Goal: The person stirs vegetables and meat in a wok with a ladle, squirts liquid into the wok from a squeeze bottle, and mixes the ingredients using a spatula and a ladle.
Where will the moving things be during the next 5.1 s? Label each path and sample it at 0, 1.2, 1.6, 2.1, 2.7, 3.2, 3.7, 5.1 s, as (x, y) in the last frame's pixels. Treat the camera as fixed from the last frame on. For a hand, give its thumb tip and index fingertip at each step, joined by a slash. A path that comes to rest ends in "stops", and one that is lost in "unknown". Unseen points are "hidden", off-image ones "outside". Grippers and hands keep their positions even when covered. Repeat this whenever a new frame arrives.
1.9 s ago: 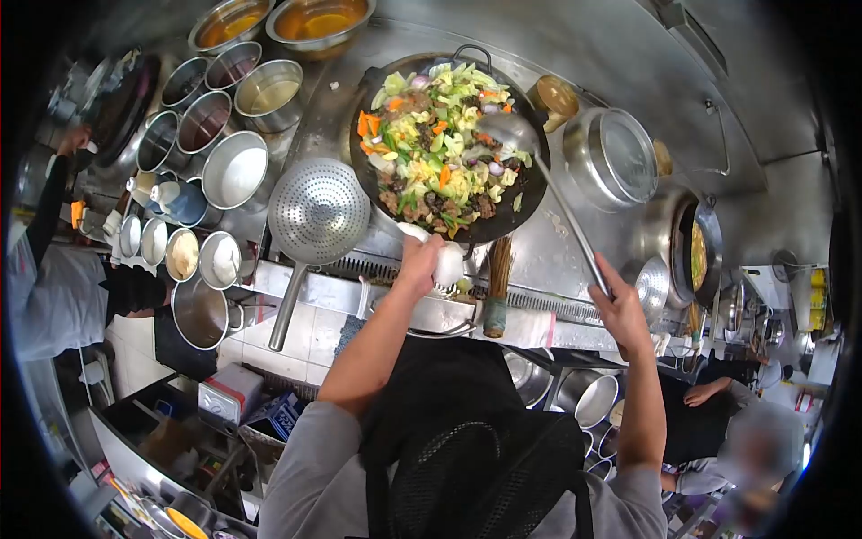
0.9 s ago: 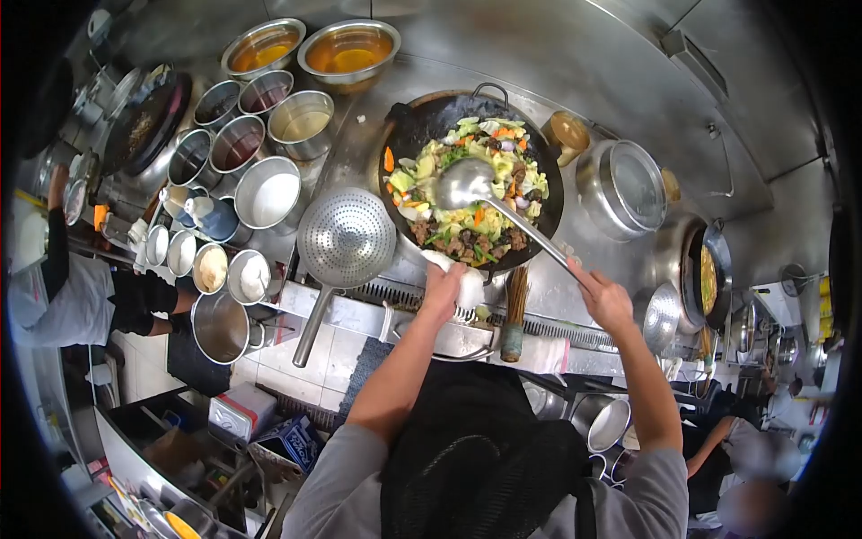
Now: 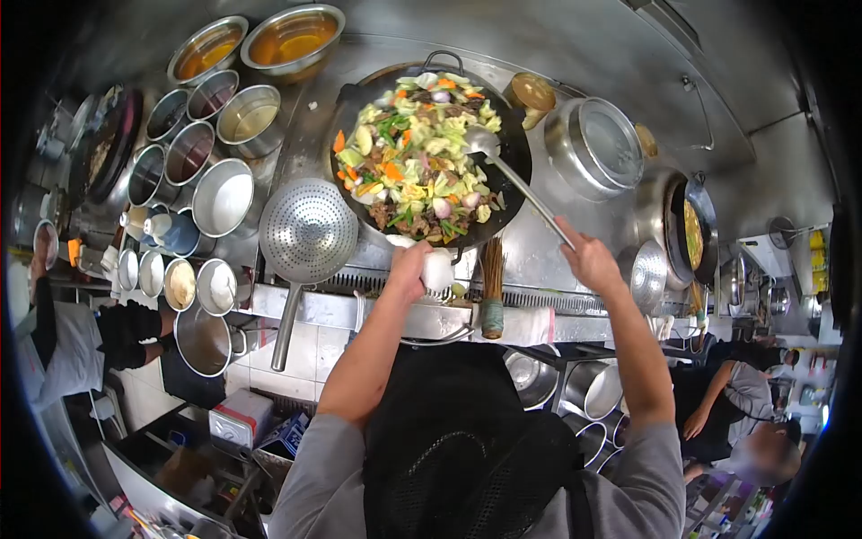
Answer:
long steel ladle: (509, 172) (475, 264) (539, 153) (463, 163) (561, 198) (505, 185) (417, 169) (528, 220)
white cloth: (435, 268) (434, 290) (433, 270) stops
left hand: (429, 245)/(434, 245) (429, 270)/(426, 264) (427, 247)/(420, 247) (430, 245)/(424, 246) (430, 241)/(430, 243) (430, 247)/(426, 251) (429, 245)/(429, 248) (432, 244)/(439, 247)
right hand: (569, 248)/(562, 220) (547, 381)/(551, 348) (553, 235)/(564, 207) (523, 264)/(520, 230) (661, 315)/(654, 273) (554, 283)/(555, 253) (514, 238)/(494, 210) (570, 326)/(573, 295)

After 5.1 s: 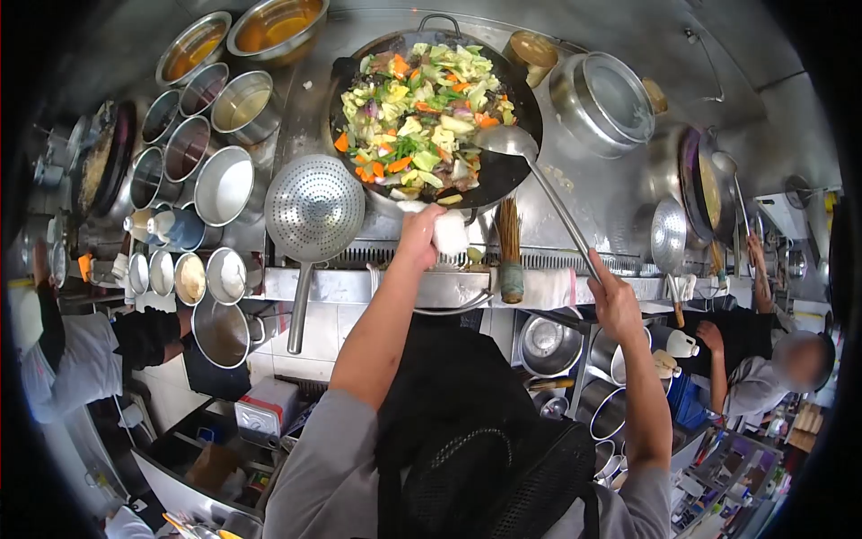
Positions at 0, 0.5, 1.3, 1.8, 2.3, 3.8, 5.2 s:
black wok with vegetables and meat: (435, 121) (442, 139) (429, 122) stops
long steel ladle: (539, 175) (522, 252) (554, 134) (467, 140) (497, 126) (515, 168) (512, 156)
white cloth: (448, 232) (459, 258) (427, 231) (429, 229) (444, 233) (443, 237) (362, 280)
left hand: (441, 208)/(448, 210) (444, 232)/(453, 238) (430, 209)/(438, 209) (431, 208)/(439, 210) (427, 208)/(430, 203) (433, 211)/(434, 217) (346, 262)/(352, 255)
right hand: (592, 285)/(592, 252) (630, 334)/(618, 300) (552, 197)/(554, 154) (511, 207)/(490, 172) (595, 239)/(584, 205) (599, 255)/(586, 224) (608, 259)/(596, 229)

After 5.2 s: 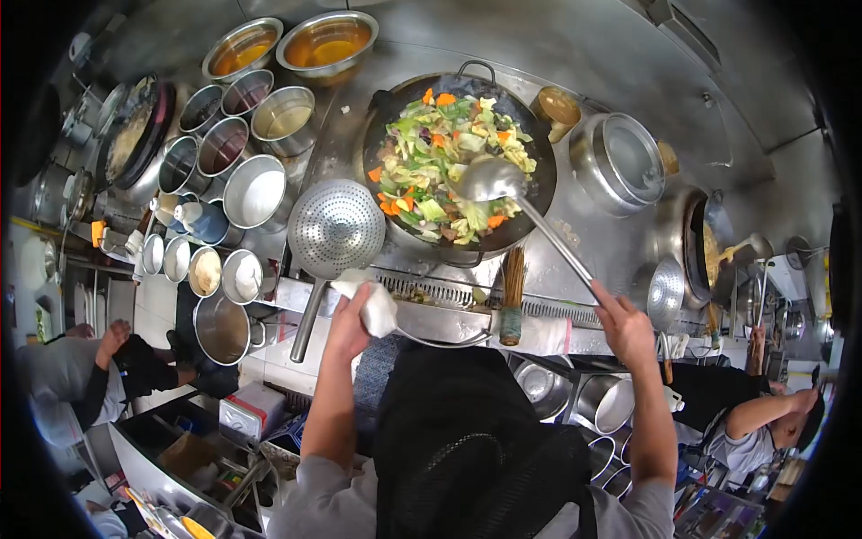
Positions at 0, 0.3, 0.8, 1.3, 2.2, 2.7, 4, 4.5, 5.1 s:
long steel ladle: (528, 210) (529, 218) (554, 214) (436, 130) (387, 156) (515, 131) (551, 191) (453, 152) (422, 164)
small metal seasoning spoon: hidden hidden hidden hidden (312, 115) hidden hidden hidden (285, 144)
left hand: (363, 286)/(369, 280) (371, 308)/(361, 293) (282, 253)/(268, 239) (278, 206)/(268, 184) (296, 99)/(291, 101) (290, 204)/(279, 196) (270, 194)/(262, 182) (272, 197)/(268, 190) (260, 151)/(257, 156)
right hand: (603, 313)/(595, 284) (603, 323)/(600, 290) (593, 308)/(596, 282) (480, 252)/(485, 226) (468, 238)/(445, 220) (545, 211)/(547, 180) (599, 297)/(601, 267) (521, 278)/(517, 244) (498, 252)/(481, 231)

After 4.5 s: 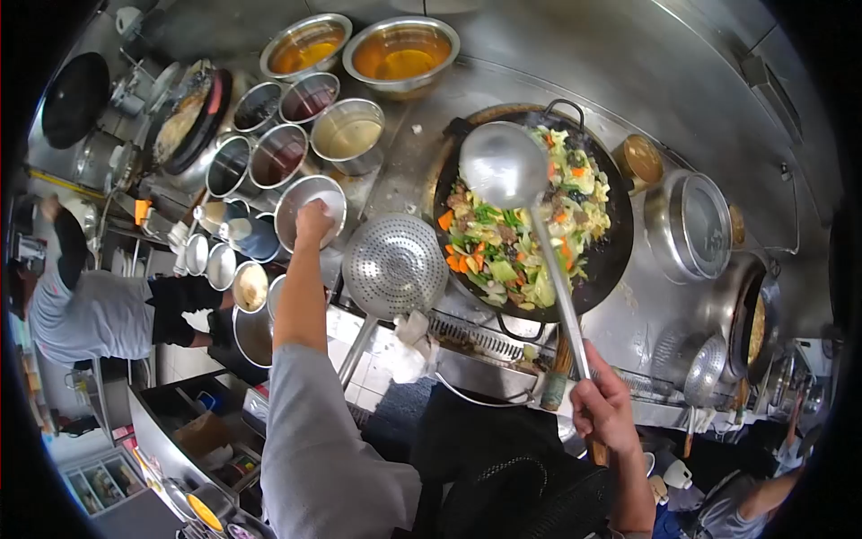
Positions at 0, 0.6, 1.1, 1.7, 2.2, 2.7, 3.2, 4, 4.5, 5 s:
long steel ladle: (539, 229) (507, 252) (537, 226) (637, 288) (613, 287) (648, 235) (551, 212) (564, 270) (567, 284) (641, 281)
white cloth: (414, 342) (414, 342) (414, 342) (430, 348) (493, 345) (518, 335) stops
left hand: (329, 219)/(325, 210) (318, 181)/(315, 184) (385, 318)/(368, 295) (427, 338)/(425, 320) (468, 319)/(501, 321) (515, 320)/(513, 300) (516, 316)/(510, 292) (515, 330)/(501, 311) (514, 327)/(508, 313) (515, 318)/(518, 311)
right hand: (581, 386)/(584, 344) (567, 368)/(553, 332) (590, 328)/(585, 298) (704, 402)/(702, 374) (648, 384)/(651, 357) (656, 327)/(666, 298) (587, 300)/(590, 262) (659, 365)/(643, 343) (669, 346)/(650, 331) (711, 378)/(709, 353)

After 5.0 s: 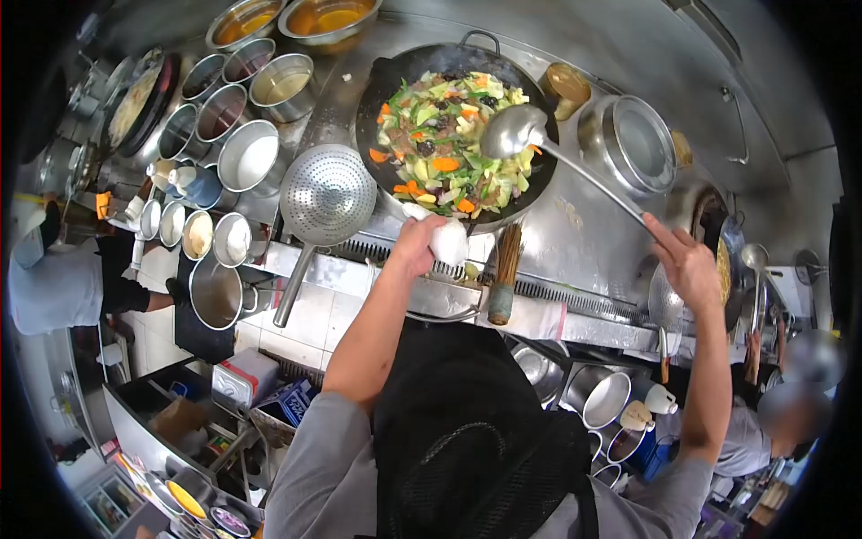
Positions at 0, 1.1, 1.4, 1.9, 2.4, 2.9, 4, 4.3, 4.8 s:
black wok with vegetables and meat: (457, 136) (457, 138) (455, 151) (453, 170) (459, 137) (459, 130) (458, 133) (453, 141) (458, 135)
long steel ladle: (555, 152) (547, 198) (526, 245) (476, 259) (548, 150) (474, 114) (478, 180) (489, 201) (534, 159)
white cloth: (447, 241) (451, 250) (454, 282) (446, 312) (447, 248) (436, 240) (436, 240) (442, 268) (442, 242)
left hand: (442, 219)/(446, 216) (439, 224)/(445, 224) (442, 253)/(447, 248) (437, 282)/(428, 264) (438, 226)/(433, 223) (431, 217)/(428, 215) (430, 216)/(432, 219) (433, 236)/(435, 234) (435, 217)/(430, 213)
right hand: (662, 248)/(650, 216) (575, 327)/(588, 293) (614, 374)/(615, 337) (527, 370)/(530, 342) (562, 276)/(575, 246) (505, 190)/(511, 160) (531, 280)/(520, 239) (547, 306)/(534, 260) (551, 270)/(561, 240)

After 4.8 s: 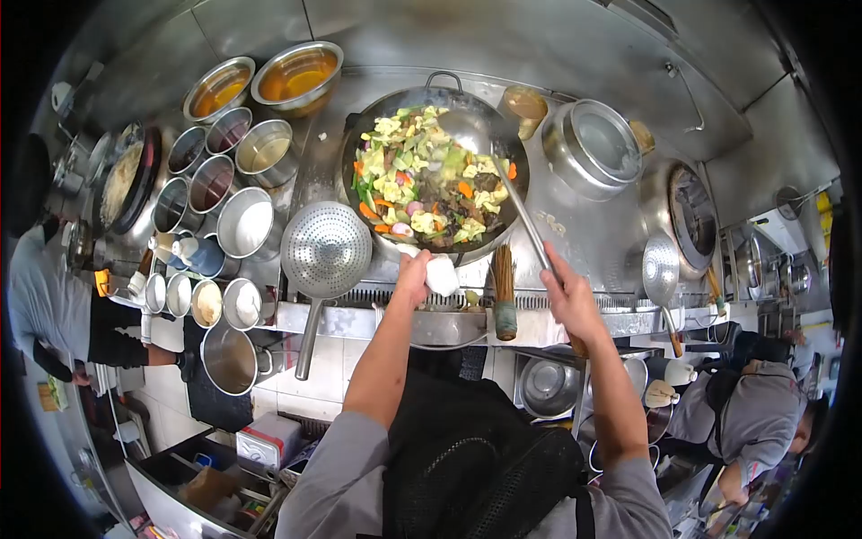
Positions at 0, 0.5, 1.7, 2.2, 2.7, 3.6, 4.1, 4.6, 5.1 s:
long steel ladle: (506, 181) (451, 148) (505, 176) (464, 133) (409, 175) (459, 178) (460, 218) (517, 170) (525, 225)
right hand: (543, 274)/(546, 246) (507, 207)/(502, 179) (565, 269)/(563, 239) (497, 175)/(499, 158) (520, 234)/(485, 207) (557, 256)/(542, 228) (581, 265)/(547, 246) (628, 245)/(611, 213) (626, 294)/(611, 262)

